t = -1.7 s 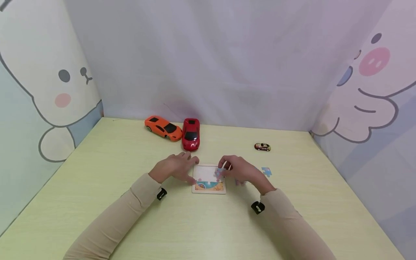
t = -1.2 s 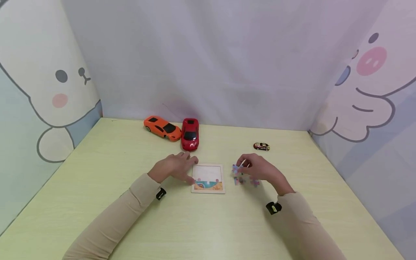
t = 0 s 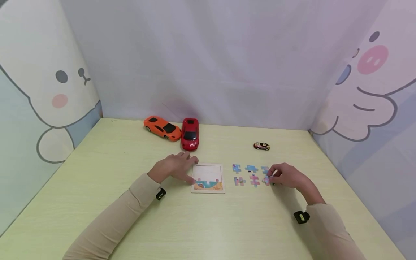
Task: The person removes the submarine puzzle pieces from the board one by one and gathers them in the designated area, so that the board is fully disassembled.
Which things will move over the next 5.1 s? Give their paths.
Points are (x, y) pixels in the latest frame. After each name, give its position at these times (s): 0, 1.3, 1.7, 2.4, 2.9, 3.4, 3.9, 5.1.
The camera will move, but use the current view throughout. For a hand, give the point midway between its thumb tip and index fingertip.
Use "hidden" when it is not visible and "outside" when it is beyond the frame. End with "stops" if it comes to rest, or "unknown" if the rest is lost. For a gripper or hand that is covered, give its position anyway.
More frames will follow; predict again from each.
orange and blue corner puzzle piece: (199, 186) (199, 186) (199, 186) (199, 186) (199, 186) (200, 185) (206, 181) (241, 195)
right hand: (272, 181) (239, 171) (216, 176) (201, 184) (202, 185) (200, 183) (208, 177) (242, 191)

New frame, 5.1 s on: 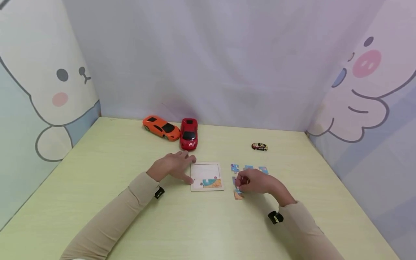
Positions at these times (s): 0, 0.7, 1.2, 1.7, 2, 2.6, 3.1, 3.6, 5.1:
teal edge puzzle piece: (208, 183) (208, 183) (208, 183) (207, 184) (208, 184) (208, 183) (217, 181) (242, 187) (258, 196)
right hand: (240, 190) (232, 186) (216, 186) (210, 187) (210, 187) (211, 183) (224, 181) (247, 187) (217, 185)

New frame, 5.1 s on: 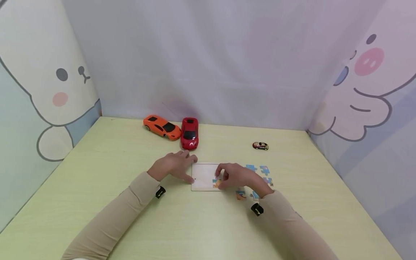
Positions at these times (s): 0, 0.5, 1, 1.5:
orange corner puzzle piece: (217, 183) (217, 183) (249, 188) (274, 193)
right hand: (218, 185) (220, 180) (252, 184) (276, 190)

